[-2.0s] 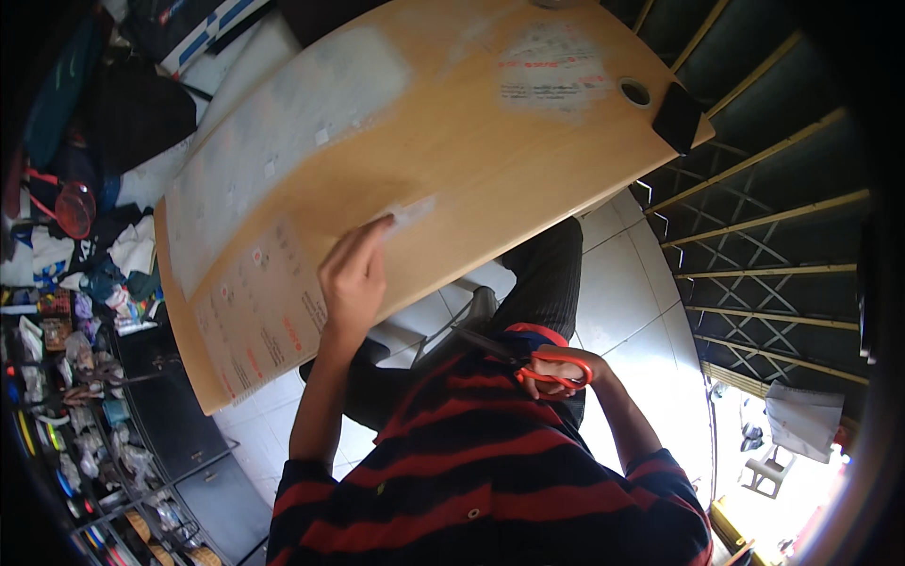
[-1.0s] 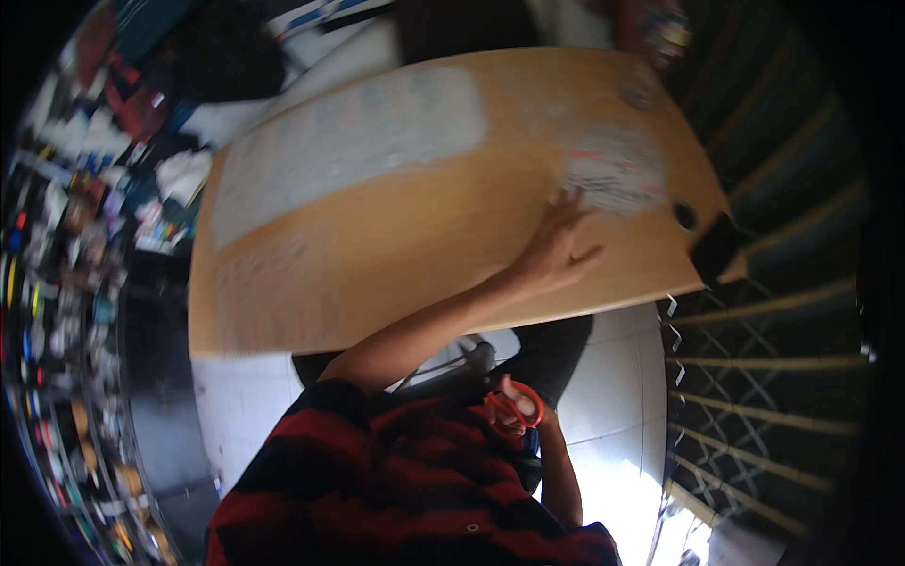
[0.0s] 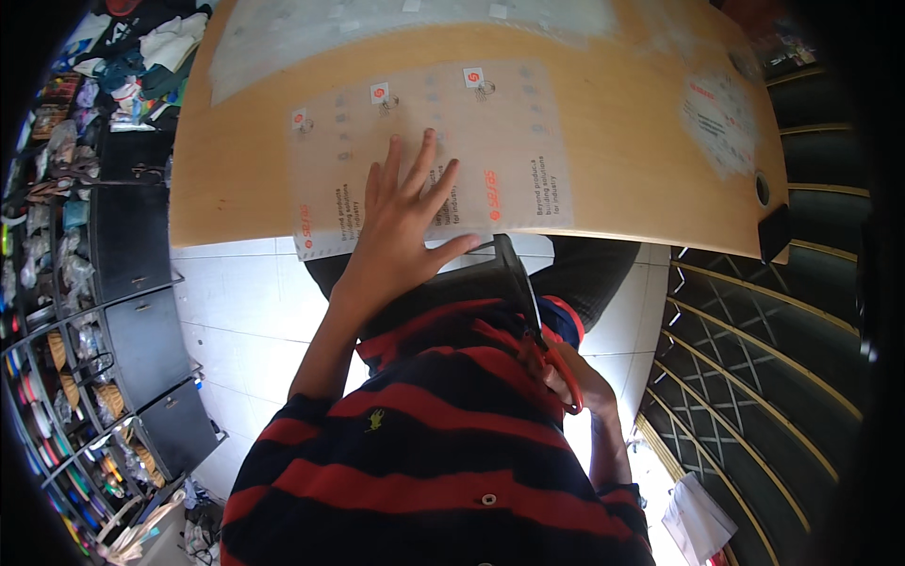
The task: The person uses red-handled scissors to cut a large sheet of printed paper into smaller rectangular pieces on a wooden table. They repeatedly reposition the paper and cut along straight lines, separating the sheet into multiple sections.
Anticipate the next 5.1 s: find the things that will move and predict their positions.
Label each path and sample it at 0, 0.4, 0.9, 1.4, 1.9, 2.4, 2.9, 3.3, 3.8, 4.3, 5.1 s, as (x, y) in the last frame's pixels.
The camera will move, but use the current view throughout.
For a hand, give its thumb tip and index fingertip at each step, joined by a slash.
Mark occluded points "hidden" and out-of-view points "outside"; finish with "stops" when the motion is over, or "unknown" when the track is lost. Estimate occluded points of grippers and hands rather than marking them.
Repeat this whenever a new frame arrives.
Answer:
red-handled scissors: (540, 333) (545, 331) (543, 307) (549, 308) (551, 306) (550, 303) (547, 295) (544, 286) (543, 274) (540, 259) (535, 235)
large translucent printed sheet: (428, 158) (431, 165) (433, 171) (432, 172) (432, 173) (428, 173) (430, 177) (428, 179) (427, 184) (427, 194) (429, 199)
left hand: (466, 237)/(458, 167) (480, 231)/(494, 214) (491, 243)/(507, 228) (491, 244)/(511, 229) (493, 244)/(512, 230) (491, 242)/(512, 227) (499, 244)/(515, 233) (501, 246)/(515, 237) (507, 254)/(518, 244) (507, 266)/(518, 251) (508, 282)/(520, 263)
right hand: (536, 375)/(525, 360) (545, 360)/(533, 360) (541, 314)/(534, 348) (541, 311)/(543, 355) (543, 314)/(544, 354) (543, 307)/(547, 355) (541, 295)/(540, 345) (540, 284)/(539, 340) (535, 275)/(541, 327) (534, 259)/(538, 318) (531, 227)/(533, 296)

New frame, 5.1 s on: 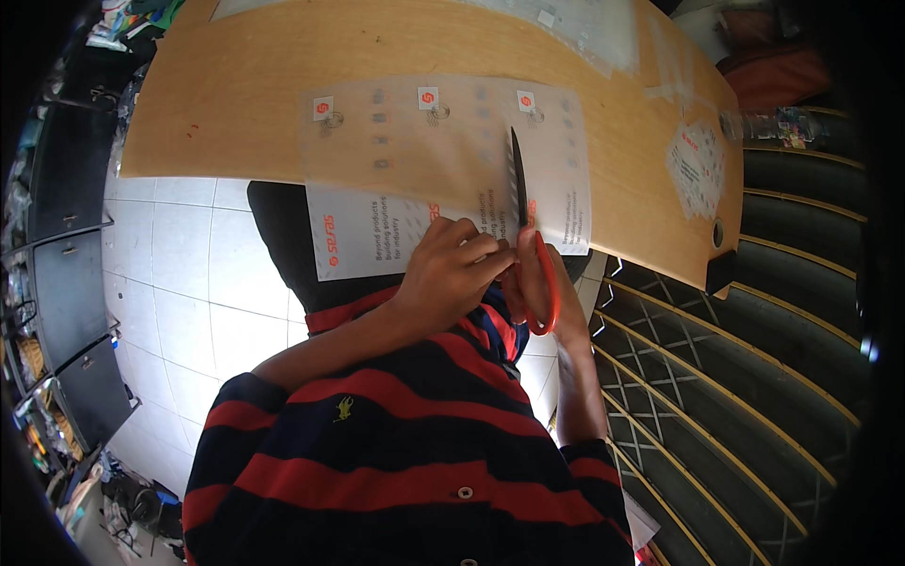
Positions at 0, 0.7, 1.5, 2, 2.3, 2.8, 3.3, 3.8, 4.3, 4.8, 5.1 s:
red-handled scissors: (526, 231) (530, 215) (529, 205) (529, 193) (530, 184) (527, 170) (524, 145) (533, 133) (591, 268) (559, 307) (549, 301)
large translucent printed sheet: (447, 173) (446, 167) (433, 165) (433, 163) (434, 162) (423, 163) (413, 163) (401, 157) (363, 104) stops
translucent cut piece with red logo and text: hidden hidden hidden hidden hidden hidden hidden (560, 129) (565, 151) (551, 147) (551, 157)
left hand: (493, 270)/(510, 255) (492, 159)/(482, 109) (494, 157)/(479, 99) stops
right hand: (528, 222)/(509, 288) (527, 206)/(508, 272) (529, 194)/(524, 278) (530, 184)/(527, 269) (532, 172)/(527, 242) (531, 155)/(525, 218) (524, 124)/(523, 192) (539, 123)/(529, 204) (603, 283)/(554, 295) (575, 323)/(523, 335) (552, 303)/(522, 334)

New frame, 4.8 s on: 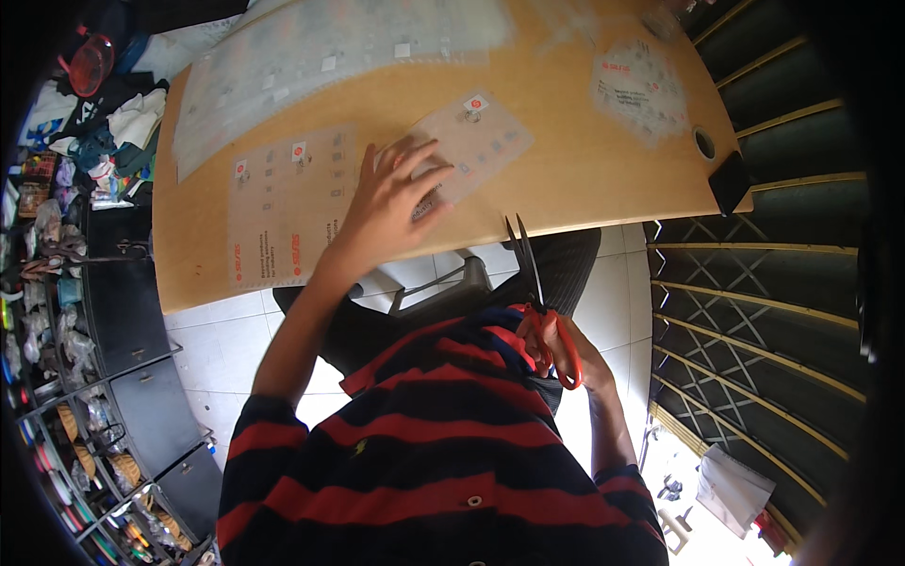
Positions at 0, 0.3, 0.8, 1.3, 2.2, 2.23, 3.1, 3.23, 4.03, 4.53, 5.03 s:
red-handled scissors: (542, 306) (532, 303) (532, 305) (533, 304) (532, 328) (532, 328) (508, 304) (507, 304) (509, 301) (517, 300) (510, 293)
translucent cut piece with red logo and text: (445, 167) (451, 175) (446, 177) (445, 173) (449, 198) (449, 198) (446, 197) stops
left hand: (424, 198)/(451, 176) (432, 230)/(458, 220) (454, 240)/(442, 237) (460, 244)/(461, 191) (457, 250)/(452, 233) (456, 250)/(452, 234) (459, 251)/(460, 240) (458, 253)/(460, 242) (456, 251)/(459, 239) (454, 250)/(462, 234) (457, 243)/(456, 232)
right hand: (551, 317)/(525, 344) (528, 305)/(524, 344) (529, 310)/(526, 348) (531, 306)/(526, 347) (531, 334)/(527, 372) (530, 334)/(526, 372) (501, 305)/(507, 351) (501, 304)/(506, 349) (497, 307)/(513, 344) (498, 314)/(519, 341) (505, 293)/(518, 343)

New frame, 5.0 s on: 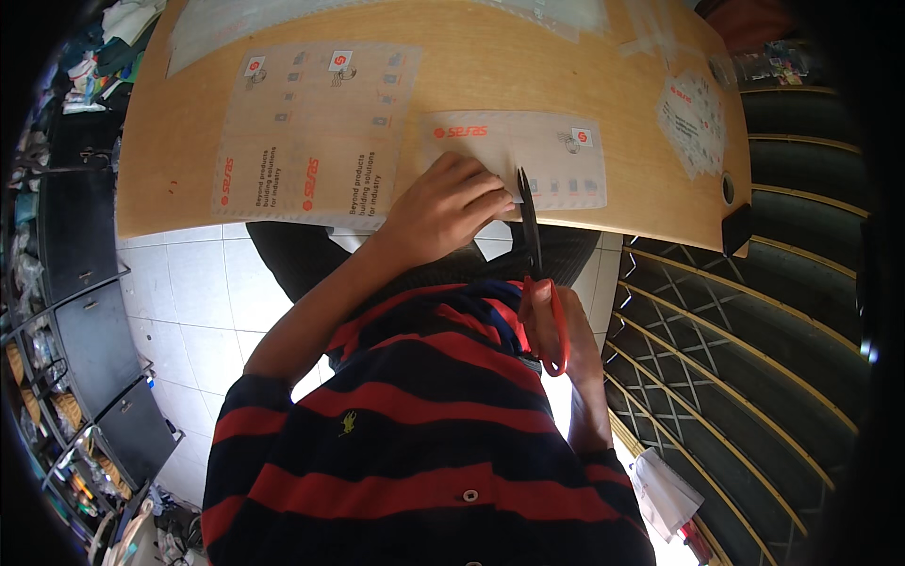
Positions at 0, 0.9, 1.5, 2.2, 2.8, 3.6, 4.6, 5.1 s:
red-handled scissors: (537, 276) (526, 257) (527, 255) (527, 240) (527, 236) (531, 212) (537, 226) (600, 272)
translucent cut piece with red logo and text: (512, 161) (512, 166) (507, 165) (506, 163) (501, 160) (470, 156) (477, 127) (522, 108)
translucent cut piece with small icons: hidden hidden hidden hidden hidden (562, 158) (562, 158) (587, 150)
left hand: (496, 211)/(503, 200) (499, 211)/(500, 203) (491, 218)/(502, 206) (496, 216)/(500, 205) (491, 212)/(496, 204) (488, 210)/(496, 203) (492, 176)/(491, 172) (553, 210)/(580, 173)
right hand: (540, 278)/(528, 326) (528, 254)/(521, 312) (526, 252)/(521, 307) (527, 238)/(521, 293) (528, 231)/(522, 295) (532, 203)/(528, 278) (543, 232)/(524, 280) (618, 288)/(561, 312)

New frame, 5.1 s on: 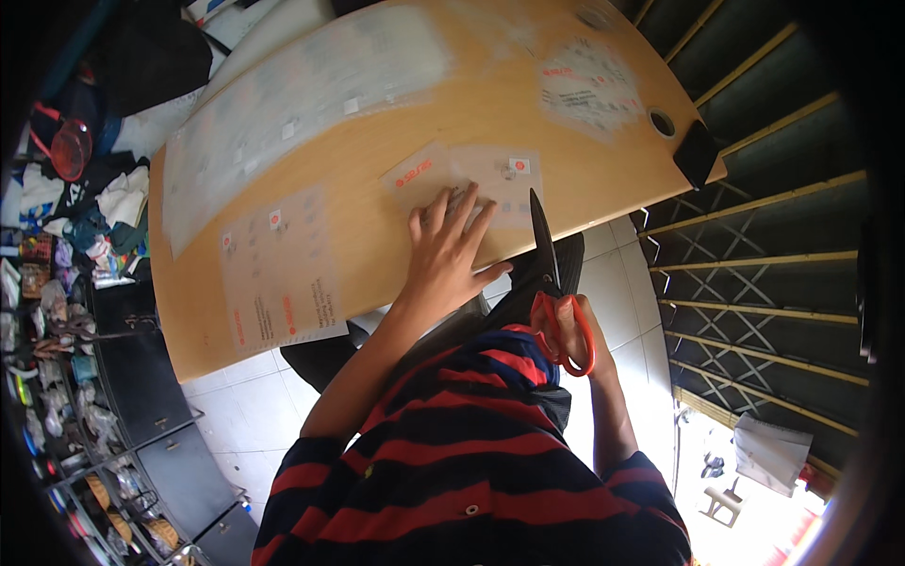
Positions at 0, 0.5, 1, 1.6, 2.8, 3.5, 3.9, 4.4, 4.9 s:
red-handled scissors: (553, 287) (577, 309) (534, 355) (537, 375) (513, 347) (532, 338) (561, 325) (511, 321) (500, 324)
large translucent printed sheet: (280, 272) (280, 272) (280, 272) (274, 267) (402, 215) (396, 221) stops
translucent cut piece with red logo and text: (424, 184) (436, 198) (568, 67) (574, 90) stops
translucent cut piece with small icons: (498, 184) (475, 197) (627, 88) hidden hidden hidden hidden hidden hidden
left hand: (490, 254)/(491, 212) (410, 214)/(415, 205) (587, 104)/(605, 98) (382, 193)/(373, 167) (410, 166)/(402, 145) stops
right hand: (565, 296)/(541, 338) (601, 319)/(558, 359) (505, 357)/(523, 383) (513, 359)/(526, 388) (513, 356)/(513, 388) (535, 340)/(542, 382) (556, 327)/(570, 369) (509, 326)/(527, 369) (491, 325)/(521, 374)

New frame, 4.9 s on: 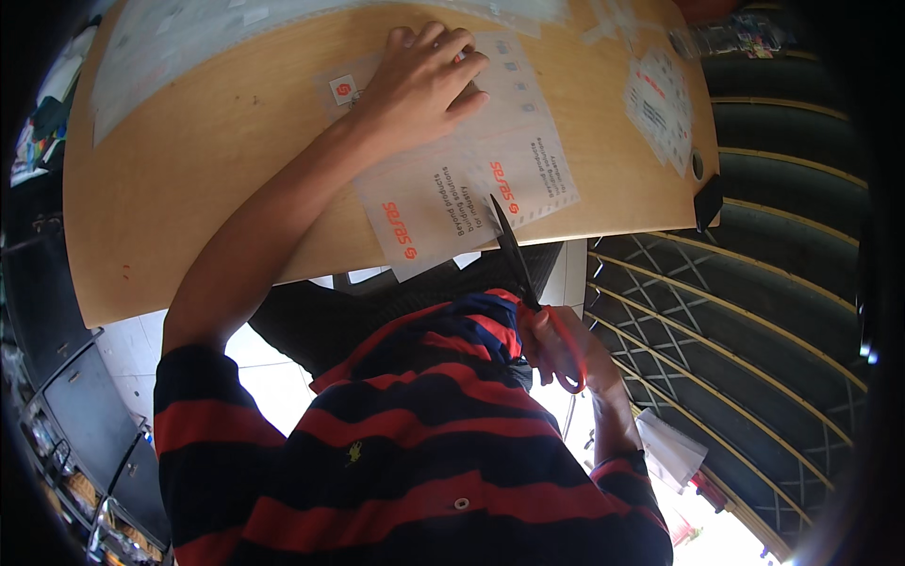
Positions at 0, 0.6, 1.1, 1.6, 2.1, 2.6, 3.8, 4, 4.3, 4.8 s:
red-handled scissors: (534, 306) (523, 306) (522, 293) (515, 285) (516, 275) (516, 258) (521, 244) stops
large translucent printed sheet: (452, 151) (453, 146) (452, 145) (448, 147) (445, 146) (437, 148) (428, 144) (424, 144) (421, 143) (420, 153)
left hand: (481, 95)/(480, 66) (478, 94)/(479, 66) (481, 95)/(479, 68) (481, 97)/(478, 69) (482, 96)/(481, 71) (482, 88)/(483, 70) (479, 68)/(484, 63) (479, 63)/(483, 58) (485, 62)/(482, 49) (502, 68)/(494, 53)
right hand: (541, 311)/(535, 358) (522, 313)/(523, 360) (525, 299)/(515, 339) (513, 292)/(516, 341) (523, 277)/(518, 336) (516, 262)/(517, 323) (517, 241)/(521, 302) (514, 244)/(526, 303) (523, 237)/(515, 301) (523, 230)/(514, 298)

